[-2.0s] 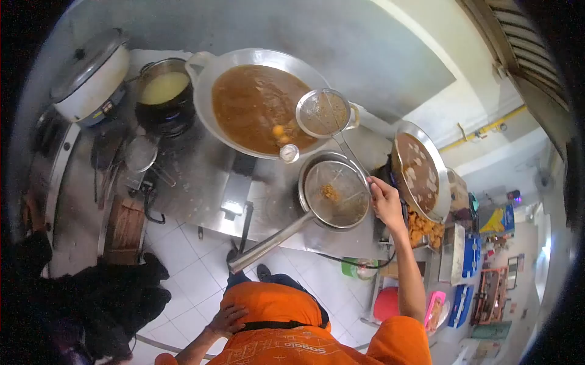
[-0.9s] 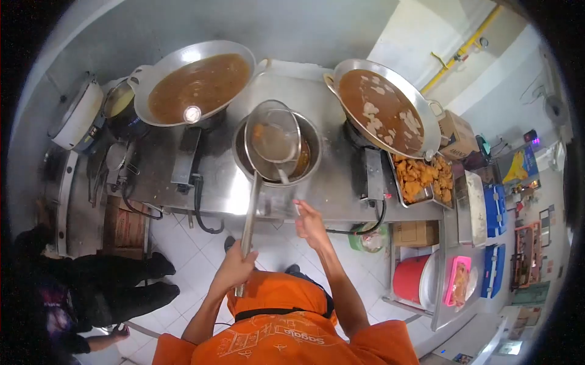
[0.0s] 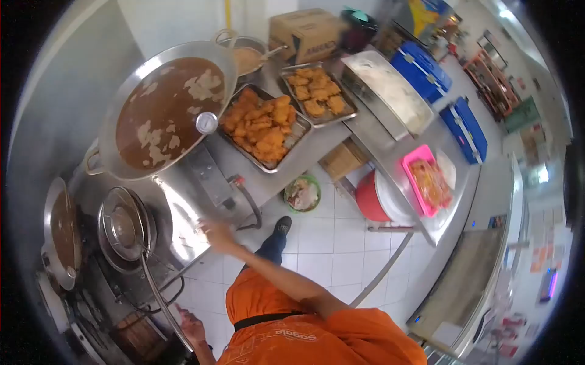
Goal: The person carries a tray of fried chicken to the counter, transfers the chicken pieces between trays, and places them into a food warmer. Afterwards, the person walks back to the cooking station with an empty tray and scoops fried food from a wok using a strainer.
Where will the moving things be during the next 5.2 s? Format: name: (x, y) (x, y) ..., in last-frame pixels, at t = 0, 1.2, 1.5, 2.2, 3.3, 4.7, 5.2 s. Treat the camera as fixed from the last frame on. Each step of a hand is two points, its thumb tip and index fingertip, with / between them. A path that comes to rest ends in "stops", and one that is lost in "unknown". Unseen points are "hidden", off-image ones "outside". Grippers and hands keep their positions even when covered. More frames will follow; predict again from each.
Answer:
steel tray of golden fried chicken: (317, 93) (366, 134) (378, 158) (447, 237) (503, 190) (491, 91) (475, 63)
fried chicken piece: hidden (384, 139) (402, 152) (464, 228) (510, 193) (494, 92) (477, 62)
fried chicken piece: hidden (368, 150) (397, 168) (461, 251) (507, 201) (495, 96) (480, 66)
fried chicken piece: hidden (367, 133) (390, 151) (458, 238) (506, 191) (493, 91) (478, 62)
fried chicken piece: hidden (349, 141) (374, 163) (445, 255) (501, 198) (491, 94) (478, 66)
fried chicken piece: hidden (337, 129) (353, 155) (429, 250) (494, 192) (487, 91) (474, 64)
fried chicken piece: hidden (359, 124) (375, 144) (445, 232) (501, 187) (489, 89) (474, 61)
fried chicken piece: hidden (377, 119) (394, 135) (462, 220) (509, 183) (493, 87) (476, 59)
left hand: (171, 313)/(176, 300) (335, 106)/(323, 114) (335, 129)/(325, 145) (413, 236)/(409, 250) (495, 176)/(491, 182) (482, 82)/(482, 86) (470, 59)/(470, 63)
right hand: (200, 228)/(197, 221) (392, 161)/(389, 167) (407, 178)/(404, 183) (466, 241)/(462, 245) (506, 209)/(504, 211) (498, 100)/(497, 101) (480, 66)/(479, 68)

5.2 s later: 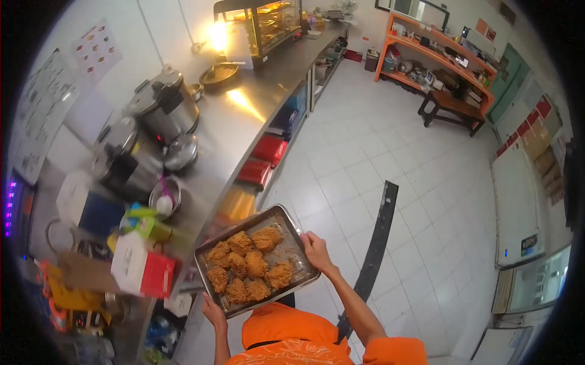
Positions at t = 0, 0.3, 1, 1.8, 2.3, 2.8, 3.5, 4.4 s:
steel tray of golden fried chicken: (257, 261) (257, 171) (257, 97) (258, 106) stops
white-handled knife: hidden hidden (236, 55) (241, 67) (289, 59) (277, 63) (271, 85) (221, 85)
fried chicken piece: (266, 239) (265, 155) (257, 88) stops
fried chicken piece: (279, 275) (274, 177) (273, 92) (274, 98) (273, 92) stops
fried chicken piece: (256, 264) (256, 169) (260, 93) stops
fried chicken piece: (257, 289) (256, 186) (267, 98) (268, 108) (269, 102) stops
fried chicken piece: (237, 290) (239, 187) (258, 101) (258, 115) (260, 108) stops
fried chicken piece: (238, 264) (242, 167) (247, 131) (252, 104) stops
fried chicken piece: (240, 243) (246, 156) (246, 124) (247, 100) stops
left hand: (204, 290)/(215, 303) (210, 192)/(217, 206) (243, 117)/(251, 124) (244, 120)/(246, 128) (247, 114)/(254, 120) (246, 112)/(254, 119) (245, 115)/(253, 122) (252, 118)/(254, 124)
right hand: (304, 232)/(306, 238) (292, 138)/(294, 147) (262, 69)/(264, 72) (253, 62)/(252, 64) (288, 53)/(284, 54) (281, 50)/(275, 51) (281, 68)/(276, 69) (259, 42)/(260, 40)

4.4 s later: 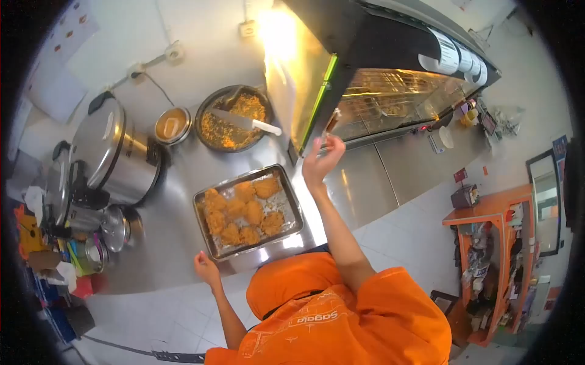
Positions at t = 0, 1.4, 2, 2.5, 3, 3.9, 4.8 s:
sliding glass warmer door: (370, 109) (430, 102) (430, 102) (430, 102) (430, 102) hidden hidden
steel tray full of darker fried chicken: hidden (362, 146) (357, 183) (360, 199) (361, 192) (330, 189) (330, 189)
left hand: (202, 245)/(203, 249) (354, 191)/(356, 197) (328, 231)/(329, 237) (332, 235)/(333, 241) (318, 204)/(319, 213) (193, 239)/(191, 237) (104, 254)/(103, 254)
right hand: (315, 137)/(323, 132) (396, 158)/(394, 162) (400, 216)/(386, 221) (393, 231)/(381, 238) (402, 207)/(390, 211) (343, 261)/(340, 263) (199, 254)/(204, 258)

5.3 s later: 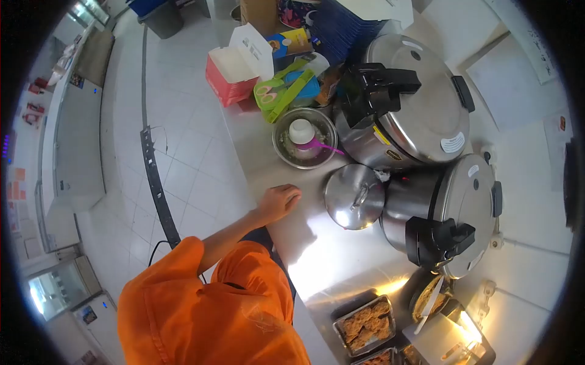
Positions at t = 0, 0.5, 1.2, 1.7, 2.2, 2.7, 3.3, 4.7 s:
blue and yellow glove box: (289, 44) (289, 44) (302, 35) (298, 45) (294, 51) (294, 51) (294, 51) hidden
clear plastic glove: hidden hidden hidden (306, 2) (325, 25) (343, 132) (315, 301) (289, 364)
left hand: (299, 195)/(300, 191) (288, 59)/(287, 50) (301, 37)/(297, 3) (298, 41)/(296, 5) (323, 29)/(334, 15) (339, 92)/(345, 97) (307, 295)/(327, 281) (371, 259)/(381, 251)
right hand: (301, 308)/(295, 308) (286, 299)/(282, 302) (300, 21)/(304, 19) (318, 14)/(320, 7) (346, 22)/(360, 25) (369, 204)/(366, 207) (323, 321)/(325, 316) outside

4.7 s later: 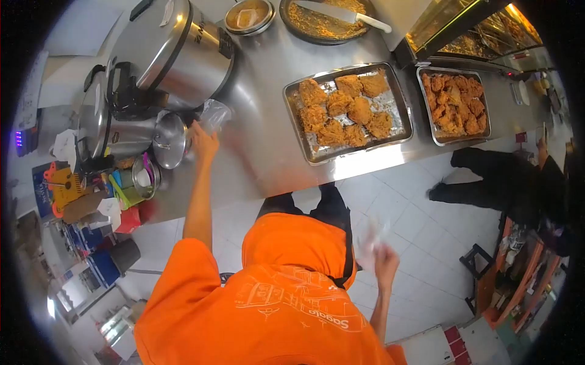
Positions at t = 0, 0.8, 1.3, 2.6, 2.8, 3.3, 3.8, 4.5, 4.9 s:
clear plastic glove: (373, 239) (347, 208) (310, 165) hidden hidden hidden hidden hidden hidden
fried chicken piece: (374, 85) (374, 85) (374, 85) (374, 85) (373, 82) (391, 91) hidden hidden hidden
fried chicken piece: (379, 124) (379, 124) (379, 124) (379, 124) (379, 124) (379, 124) (379, 124) (462, 113) hidden
left hand: (209, 125)/(197, 117) (245, 119)/(243, 116) (301, 156)/(303, 148) (428, 155)/(428, 146) (399, 159)/(400, 149) (313, 183)/(310, 178) (326, 171)/(322, 166) (325, 177)/(321, 171) (336, 164)/(333, 156)
right hand: (370, 253)/(370, 251) (346, 295)/(346, 293) (321, 161)/(321, 143) (419, 96)/(381, 91) (374, 94)/(377, 69) (407, 101)/(415, 80) (416, 130)/(421, 118) (458, 110)/(473, 105) (366, 113)/(360, 99)

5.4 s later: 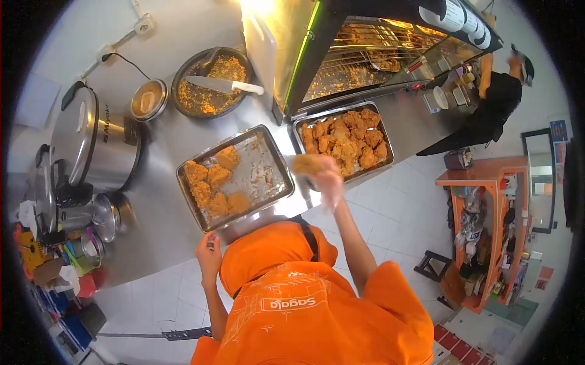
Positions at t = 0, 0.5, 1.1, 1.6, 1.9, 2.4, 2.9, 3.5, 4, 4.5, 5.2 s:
fried chicken piece: (308, 165) (350, 142) hidden hidden hidden hidden hidden hidden hidden hidden hidden
fried chicken piece: (239, 203) (239, 203) (239, 203) (239, 203) (239, 203) (242, 193) (298, 156) hidden hidden hidden hidden
fried chicken piece: (218, 204) (218, 204) (218, 204) (218, 204) (218, 204) (218, 204) (218, 204) (295, 162) hidden hidden hidden
fried chicken piece: (218, 175) (218, 175) (218, 175) (218, 175) (218, 175) (218, 175) (218, 175) (218, 175) (215, 171) (323, 148) hidden
left hand: (217, 236)/(215, 231) (222, 228)/(219, 221) (217, 234)/(213, 228) (210, 235)/(207, 230) (209, 232)/(205, 226) (201, 224)/(199, 221) (196, 223)/(194, 221) (182, 230)/(181, 229) (185, 216)/(183, 213) (192, 257)/(190, 254) (187, 225)/(186, 221)
right hand: (320, 172)/(317, 159) (345, 144)/(363, 132) (339, 134)/(339, 120) (346, 128)/(351, 127) (304, 145)/(322, 129) (239, 192)/(243, 180) (277, 162)/(281, 155) (287, 167)/(295, 155) (223, 175)/(210, 163) (310, 156)/(321, 143) (234, 160)/(233, 146)

